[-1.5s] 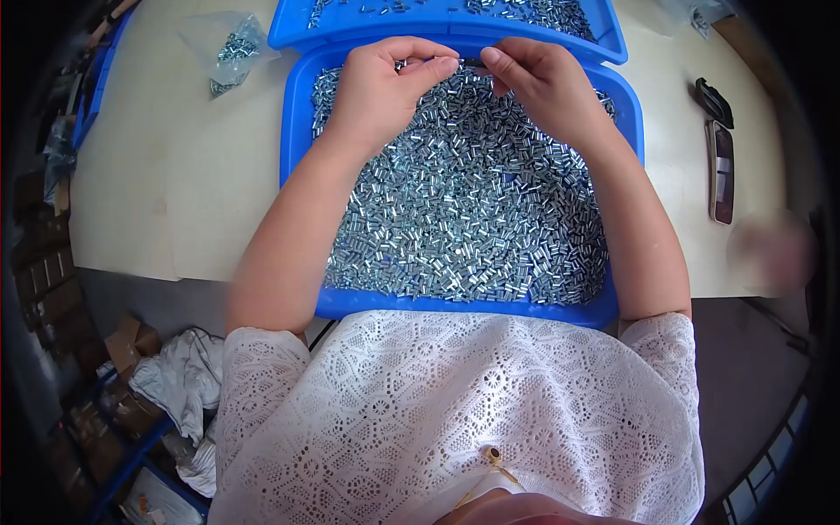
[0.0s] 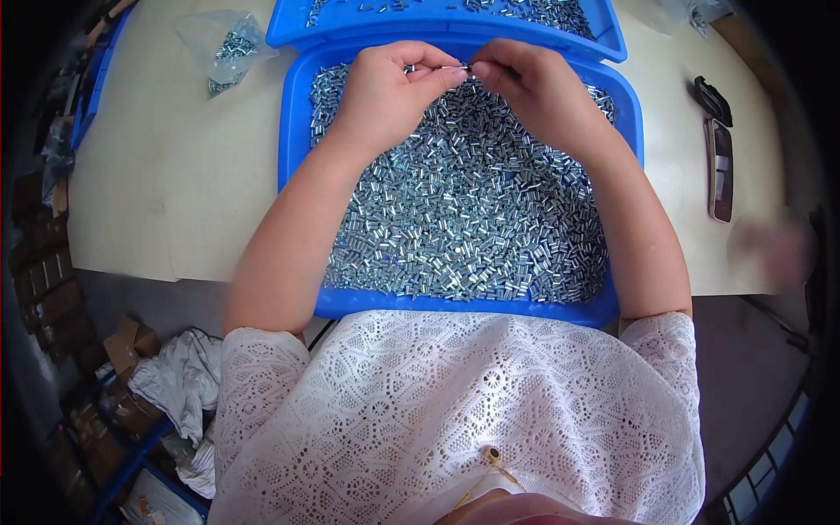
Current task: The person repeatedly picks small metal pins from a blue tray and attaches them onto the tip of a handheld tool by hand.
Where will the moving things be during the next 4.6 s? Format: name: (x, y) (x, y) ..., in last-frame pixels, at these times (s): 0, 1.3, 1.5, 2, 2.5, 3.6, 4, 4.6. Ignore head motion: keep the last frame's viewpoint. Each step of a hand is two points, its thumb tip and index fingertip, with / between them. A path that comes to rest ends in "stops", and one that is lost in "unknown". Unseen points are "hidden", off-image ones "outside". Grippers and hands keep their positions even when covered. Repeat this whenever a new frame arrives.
left hand: (462, 76)/(454, 72) (462, 70)/(453, 74) (460, 67)/(451, 72) (460, 66)/(449, 78) (465, 77)/(452, 78) (464, 69)/(452, 74) (456, 58)/(453, 82) (453, 53)/(445, 84)

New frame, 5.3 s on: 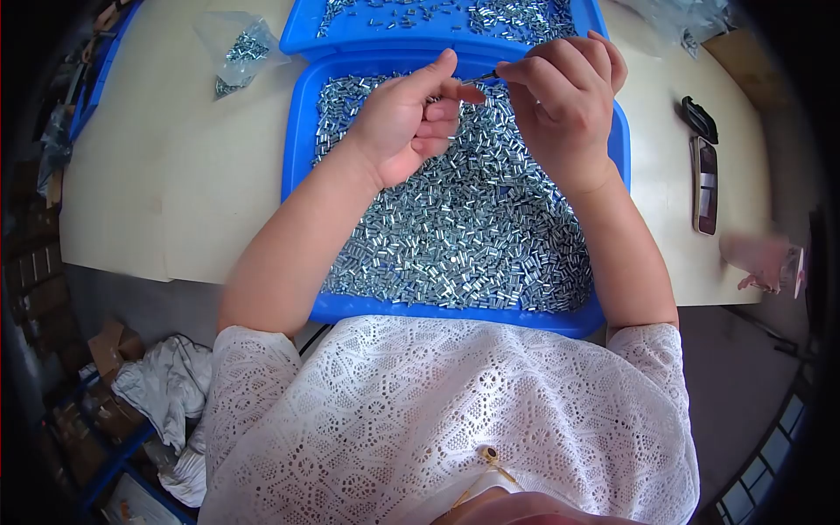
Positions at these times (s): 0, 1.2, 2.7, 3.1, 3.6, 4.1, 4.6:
black handheld tool with metal tip: (499, 74) (496, 66) (497, 53) (489, 79) (482, 87) (485, 90) (495, 74)
left hand: (459, 63)/(477, 100) (461, 80)/(450, 71) (442, 63)/(436, 68) (453, 96)/(428, 89) (441, 100)/(428, 99) (440, 99)/(420, 97) (457, 96)/(443, 84)
right hand: (513, 71)/(506, 72) (514, 55)/(514, 74) (506, 59)/(505, 59) (485, 83)/(491, 78) (473, 88)/(488, 86) (470, 85)/(481, 96) (502, 57)/(508, 84)

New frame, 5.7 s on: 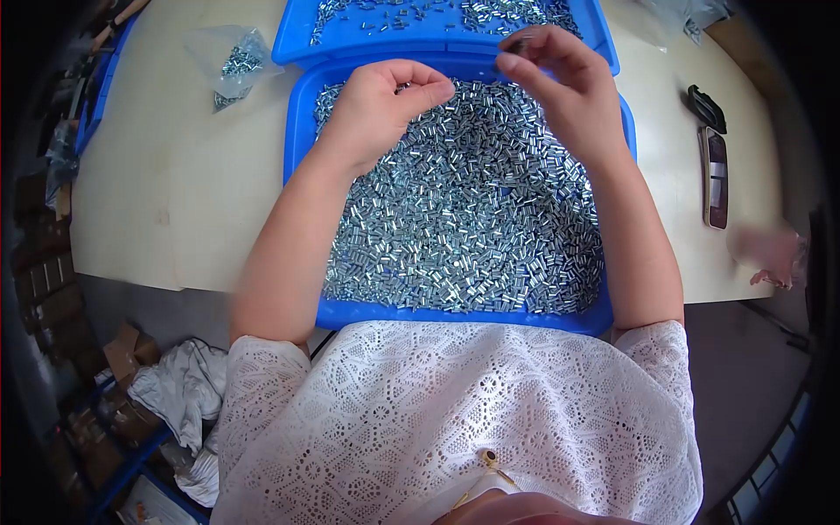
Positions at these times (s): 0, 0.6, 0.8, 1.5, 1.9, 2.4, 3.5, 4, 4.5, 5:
black handheld tool with metal tip: (517, 46) (499, 59) (492, 64) (488, 62) (485, 68) (480, 63) (484, 61) (477, 72) (476, 79) (493, 85)
small metal pin: hidden hidden hidden hidden hidden (441, 61) (444, 62) (449, 69) (456, 76) (464, 85)
left hand: (451, 89)/(446, 92) (449, 80)/(444, 72) (443, 77)/(437, 71) (440, 73)/(430, 65) (442, 71)/(436, 64) (439, 66)/(433, 61) (442, 68)/(438, 62) (442, 73)/(436, 68) (447, 80)/(440, 74) (458, 98)/(452, 85)
right hand: (505, 64)/(503, 49) (506, 65)/(495, 50) (502, 66)/(491, 59) (495, 53)/(492, 84) (497, 51)/(500, 103) (482, 60)/(477, 81) (495, 44)/(483, 66) (484, 64)/(480, 79) (475, 86)/(475, 80) (482, 86)/(484, 90)

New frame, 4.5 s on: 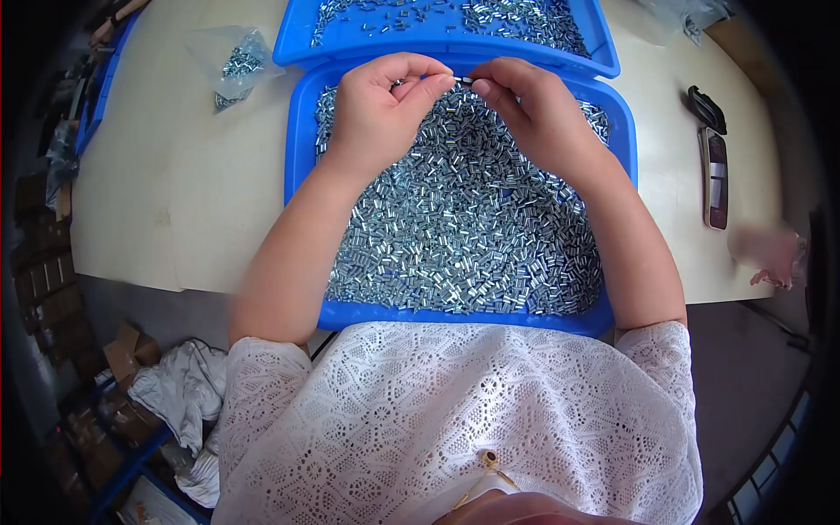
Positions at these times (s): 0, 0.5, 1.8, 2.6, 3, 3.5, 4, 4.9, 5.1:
black handheld tool with metal tip: (478, 81) (495, 88) (494, 83) (495, 82) (498, 80) hidden hidden hidden hidden
left hand: (449, 82)/(443, 77) (460, 100)/(454, 87) (459, 92)/(444, 86) (454, 84)/(442, 86) (450, 83)/(443, 94) (418, 56)/(440, 85) (440, 76)/(459, 86) (435, 82)/(460, 81) (429, 79)/(452, 84)
right hand: (478, 89)/(477, 82) (484, 88)/(486, 92) (478, 97)/(478, 79) (477, 95)/(477, 78) (480, 92)/(482, 76) (555, 101)/(541, 96) (728, 299)/(692, 335) (717, 256)/(687, 267) (695, 235)/(661, 245)

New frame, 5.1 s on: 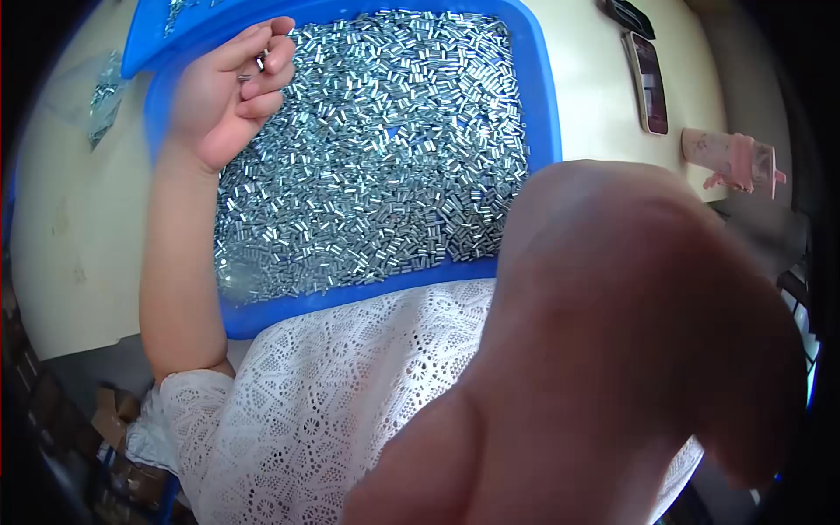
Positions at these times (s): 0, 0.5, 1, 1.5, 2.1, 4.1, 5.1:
black handheld tool with metal tip: hidden hidden hidden outside (331, 2) (338, 16) (344, 14)
left hand: (265, 30)/(294, 27) (253, 9)/(285, 25) (268, 30)/(301, 19) (239, 8)/(267, 16) (259, 8)/(278, 18) (297, 30)/(293, 28) (301, 29)/(297, 26)
right hand: (669, 127)/(617, 146) (673, 105)/(607, 91) (747, 147)/(698, 106) (314, 6)/outside (315, 14)/(309, 2) (319, 33)/(320, 15) (326, 39)/(324, 16)

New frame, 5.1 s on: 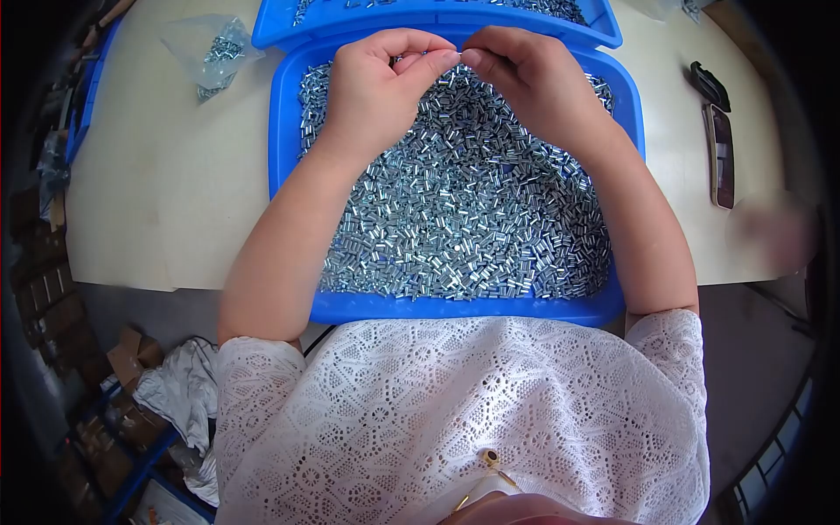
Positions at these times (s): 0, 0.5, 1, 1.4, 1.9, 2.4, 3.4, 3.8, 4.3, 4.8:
left hand: (453, 58)/(447, 53) (443, 42)/(445, 49) (448, 53)/(444, 62) (423, 33)/(439, 50) (448, 67)/(440, 51) (454, 69)/(446, 62) (448, 64)/(437, 61) (454, 66)/(441, 62) (443, 44)/(446, 82) (455, 42)/(462, 69)

